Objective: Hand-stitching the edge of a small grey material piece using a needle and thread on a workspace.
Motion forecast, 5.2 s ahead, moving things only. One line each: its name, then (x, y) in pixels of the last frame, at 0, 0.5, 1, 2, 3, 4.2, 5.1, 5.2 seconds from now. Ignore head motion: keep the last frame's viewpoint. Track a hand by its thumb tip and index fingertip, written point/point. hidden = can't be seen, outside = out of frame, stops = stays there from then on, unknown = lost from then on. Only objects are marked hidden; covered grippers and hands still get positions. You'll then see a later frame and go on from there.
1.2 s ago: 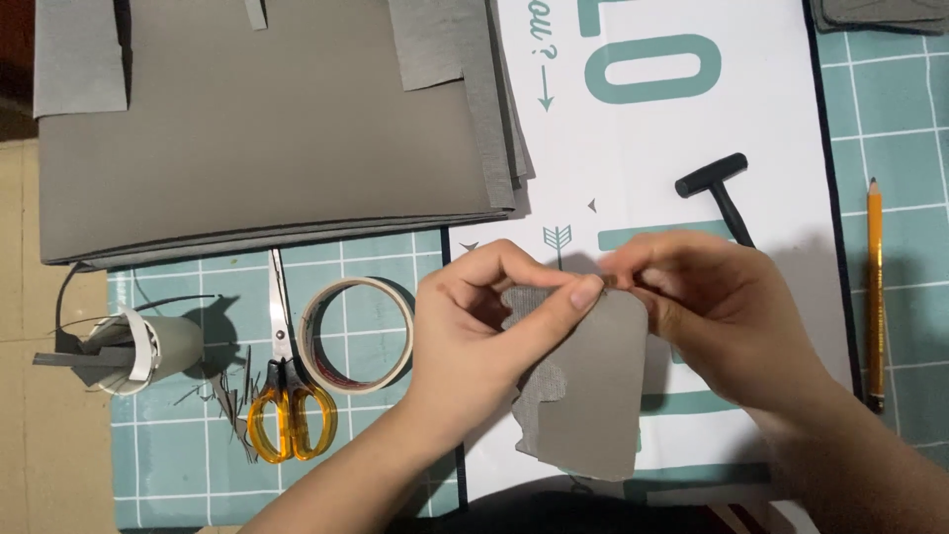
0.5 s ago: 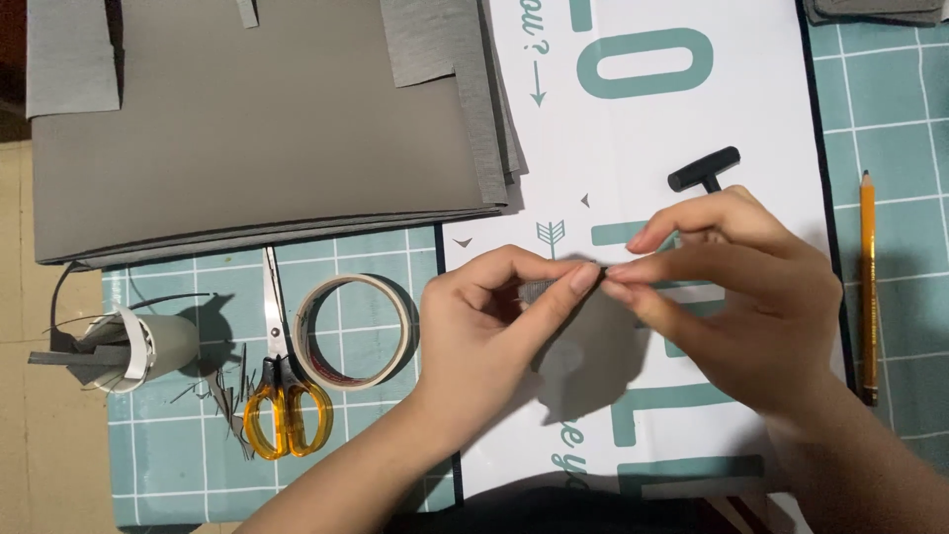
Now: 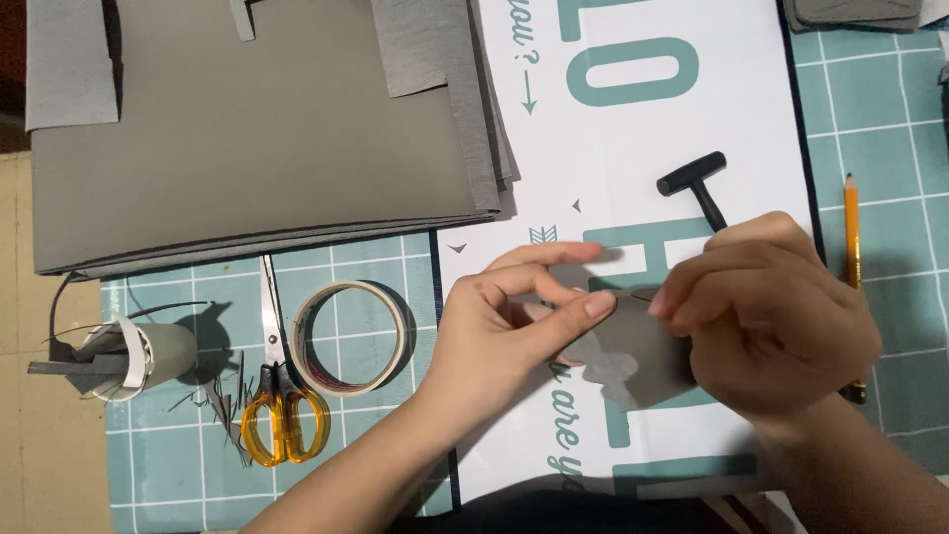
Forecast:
small grey material piece: (630, 344) (625, 317) (582, 314) (539, 273) (578, 296) (576, 329) (600, 281) (602, 284)
sewing needle with thread: (644, 297) (619, 261) (690, 253) (827, 237) (533, 423) (609, 278) (612, 288) (612, 287)
left hand: (602, 300)/(594, 317) (594, 303)/(584, 307) (588, 311)/(579, 324) (547, 268)/(529, 296) (558, 265)/(536, 290) (583, 279)/(575, 257) (579, 310)/(584, 294) (584, 321)/(592, 300)
right hand: (714, 266)/(683, 320) (647, 398)/(676, 280) (633, 276)/(621, 323) outside/(936, 274) (551, 418)/(543, 422) (619, 278)/(636, 276) (617, 294)/(634, 297) (614, 294)/(627, 300)

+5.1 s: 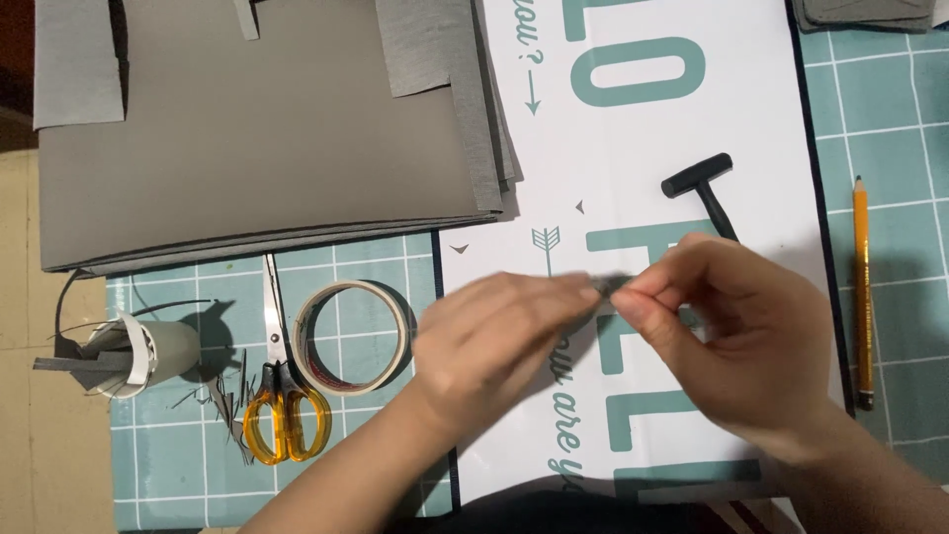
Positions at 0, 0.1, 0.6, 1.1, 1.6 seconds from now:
small grey material piece: (605, 285) (607, 287) (584, 265) (601, 297) (644, 370)
sewing needle with thread: (617, 291) (618, 290) (597, 277) (628, 285) (656, 292)
left hand: (583, 314)/(589, 298) (588, 325)/(597, 304) (554, 287)/(567, 279) (597, 313)/(609, 300) (638, 369)/(643, 367)
right hand: (622, 297)/(640, 300) (619, 297)/(632, 304) (609, 301)/(636, 282) (619, 297)/(608, 290) (640, 261)/(643, 279)

